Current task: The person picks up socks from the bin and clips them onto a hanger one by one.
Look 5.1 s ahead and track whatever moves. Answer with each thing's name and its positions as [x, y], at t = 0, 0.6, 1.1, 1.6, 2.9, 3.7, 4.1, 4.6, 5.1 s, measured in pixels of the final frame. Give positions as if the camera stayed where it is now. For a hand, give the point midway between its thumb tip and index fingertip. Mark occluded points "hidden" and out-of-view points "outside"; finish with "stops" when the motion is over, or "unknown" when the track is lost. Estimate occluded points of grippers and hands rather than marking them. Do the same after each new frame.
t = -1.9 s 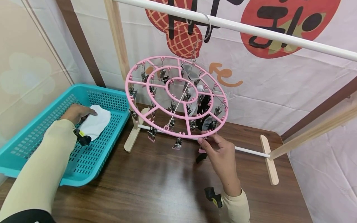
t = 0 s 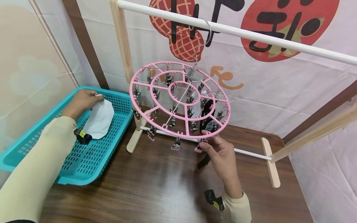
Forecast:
white sock: [100, 119] [105, 113] [109, 105] [112, 105] [117, 120] [122, 130] [127, 138] [136, 146] [148, 159]
left hand: [95, 101] [98, 96] [96, 89] [97, 88] [104, 104] [110, 118] [117, 130] [125, 139] [139, 151]
right hand: [193, 138] [192, 139] [193, 141] [193, 141] [192, 141] [190, 142] stops

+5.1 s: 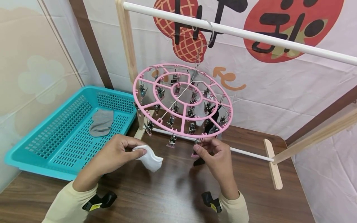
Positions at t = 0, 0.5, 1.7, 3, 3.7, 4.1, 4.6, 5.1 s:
white sock: [150, 159] [160, 164] [179, 169] [184, 164] [183, 163] [184, 164] [186, 163] [189, 162]
left hand: [141, 150] [153, 154] [173, 155] [179, 151] [180, 150] [179, 150] [179, 153] [178, 155]

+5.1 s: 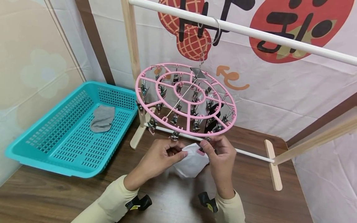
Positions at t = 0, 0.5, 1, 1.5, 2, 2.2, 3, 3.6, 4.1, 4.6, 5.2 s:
white sock: [191, 161] [195, 159] [196, 158] [196, 158] [198, 159] [199, 157] [204, 155] stops
left hand: [180, 153] [178, 153] [170, 152] [158, 148] [154, 147] [151, 145] [133, 137] [124, 125] [115, 116] [110, 111] [104, 105]
right hand: [198, 140] [202, 138] [202, 138] [203, 137] [204, 137] [205, 137] [207, 135] [207, 135] [207, 135] [207, 134] [208, 131]

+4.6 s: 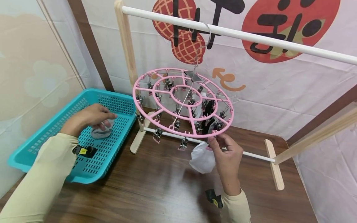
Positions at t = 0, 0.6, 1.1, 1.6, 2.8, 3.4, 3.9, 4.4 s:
gray sock: [103, 127] [103, 127] [103, 127] [103, 127] [107, 126] [109, 125] stops
left hand: [109, 117] [103, 111] [98, 113] [96, 117] [97, 122] [99, 117] [103, 116] [103, 114]

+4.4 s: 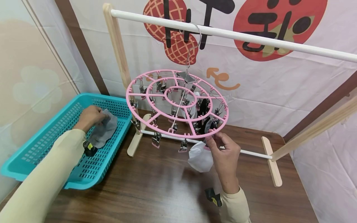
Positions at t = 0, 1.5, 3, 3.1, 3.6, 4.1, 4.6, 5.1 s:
gray sock: [104, 128] [111, 116] [114, 122] [115, 123] [119, 126] [121, 132] [131, 140] [142, 151]
left hand: [98, 118] [103, 107] [105, 119] [107, 120] [110, 124] [113, 130] [122, 138] [132, 146]
right hand: [201, 133] [200, 134] [208, 130] [209, 130] [193, 143] [181, 146] stops

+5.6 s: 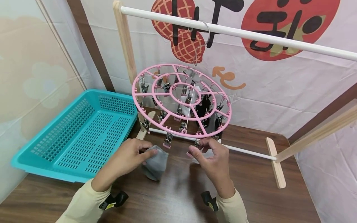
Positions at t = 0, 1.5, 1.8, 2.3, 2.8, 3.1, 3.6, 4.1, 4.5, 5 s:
gray sock: [156, 162] [180, 167] [181, 168] [183, 167] [182, 167] [183, 169] [184, 166] [185, 163] [187, 161] [189, 161]
left hand: [143, 153] [173, 158] [174, 158] [178, 151] [177, 150] [179, 151] [178, 153] [177, 153] [175, 150] [174, 143]

